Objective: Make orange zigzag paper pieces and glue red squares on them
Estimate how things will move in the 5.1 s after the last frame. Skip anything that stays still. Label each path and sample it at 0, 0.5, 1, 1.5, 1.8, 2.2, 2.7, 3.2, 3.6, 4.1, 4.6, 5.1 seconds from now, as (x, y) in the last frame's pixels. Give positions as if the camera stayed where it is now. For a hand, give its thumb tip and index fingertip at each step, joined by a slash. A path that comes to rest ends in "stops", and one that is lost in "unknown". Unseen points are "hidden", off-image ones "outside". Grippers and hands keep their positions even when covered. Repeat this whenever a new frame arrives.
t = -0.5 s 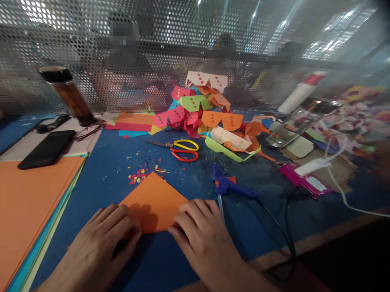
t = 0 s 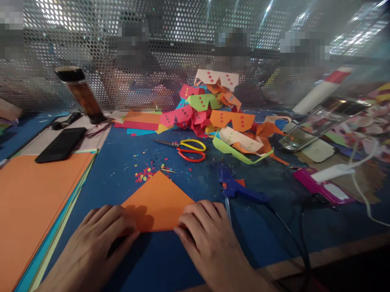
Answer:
left hand: (137, 232)/(133, 232) (124, 234)/(121, 231) (110, 232)/(106, 231) (102, 229)/(97, 230) (98, 229)/(92, 230) (95, 226)/(87, 232) (93, 225)/(85, 231) (112, 235)/(114, 224) (137, 225)/(130, 231) (136, 225)/(143, 229) (130, 234)/(151, 230) (147, 223)/(142, 232)

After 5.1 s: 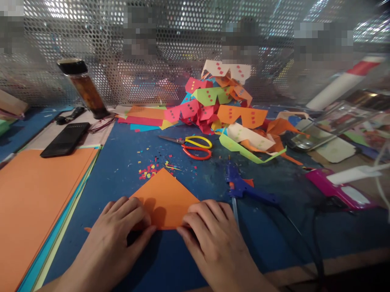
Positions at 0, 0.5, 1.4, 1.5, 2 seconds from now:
left hand: (151, 221)/(146, 230) (154, 221)/(146, 229) (144, 221)/(138, 230) (141, 222)/(136, 230) (130, 225)/(121, 230)
right hand: (183, 220)/(184, 228) (168, 219)/(173, 225) (183, 220)/(183, 226) (184, 220)/(184, 226) (189, 222)/(188, 227)

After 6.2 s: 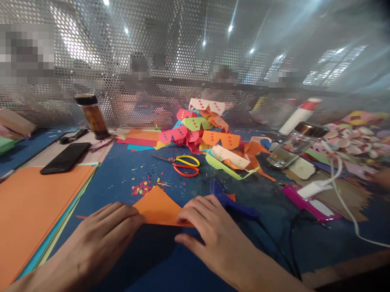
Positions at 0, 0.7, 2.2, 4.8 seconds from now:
orange paper triangle: (157, 208) (154, 209) (154, 216) (152, 217)
left hand: (131, 227)/(147, 226) (127, 233)/(140, 234) (138, 232)/(131, 238) (101, 229)/(93, 237)
right hand: (176, 233)/(181, 226) (184, 225)/(176, 232) (175, 229)/(181, 240) (199, 232)/(207, 238)

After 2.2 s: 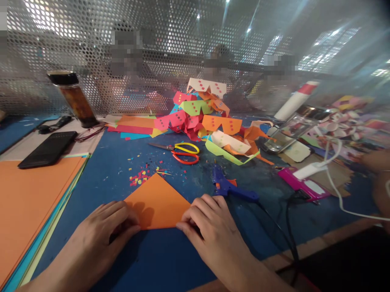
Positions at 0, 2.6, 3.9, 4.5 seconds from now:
left hand: (141, 223)/(134, 229) (100, 222)/(93, 230) (133, 227)/(134, 230) (138, 221)/(136, 227)
right hand: (179, 217)/(186, 227) (203, 217)/(211, 222) stops

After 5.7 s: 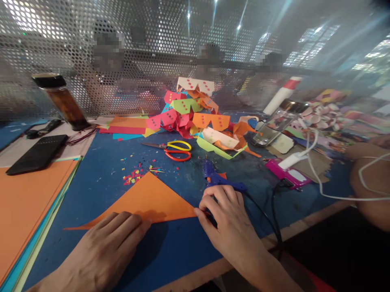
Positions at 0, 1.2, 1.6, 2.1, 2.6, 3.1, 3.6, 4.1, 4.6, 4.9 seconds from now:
left hand: (135, 236)/(151, 229) (136, 234)/(158, 227) (137, 233)/(158, 225) (135, 235)/(159, 224) (134, 235)/(159, 224) (134, 235)/(160, 224) (138, 235)/(159, 225) (146, 260)/(150, 228) (145, 279)/(145, 227) (137, 289)/(139, 236)
right hand: (200, 207)/(204, 215) (174, 233)/(166, 221) (177, 234)/(167, 223) (182, 232)/(172, 219) (191, 236)/(181, 221) (191, 235)/(185, 219) (175, 242)/(170, 222) (166, 244)/(160, 221) (168, 243)/(160, 221) (168, 240)/(161, 221)

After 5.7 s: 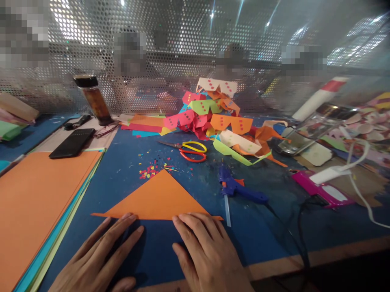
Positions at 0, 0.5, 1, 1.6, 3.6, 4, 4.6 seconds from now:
orange paper triangle: (163, 200) (163, 199) (163, 200) (163, 200) (162, 205) (156, 215) (155, 215)
left hand: (131, 277)/(141, 232) (127, 278)/(136, 232) (124, 281)/(133, 232) (122, 274)/(126, 225) (132, 232)/(141, 228) unknown
right hand: (179, 239)/(173, 219) (179, 240)/(172, 219) (178, 238)/(172, 219) (179, 238)/(172, 218) (191, 226)/(186, 232) (182, 231)/(183, 237) (181, 229)/(181, 235)

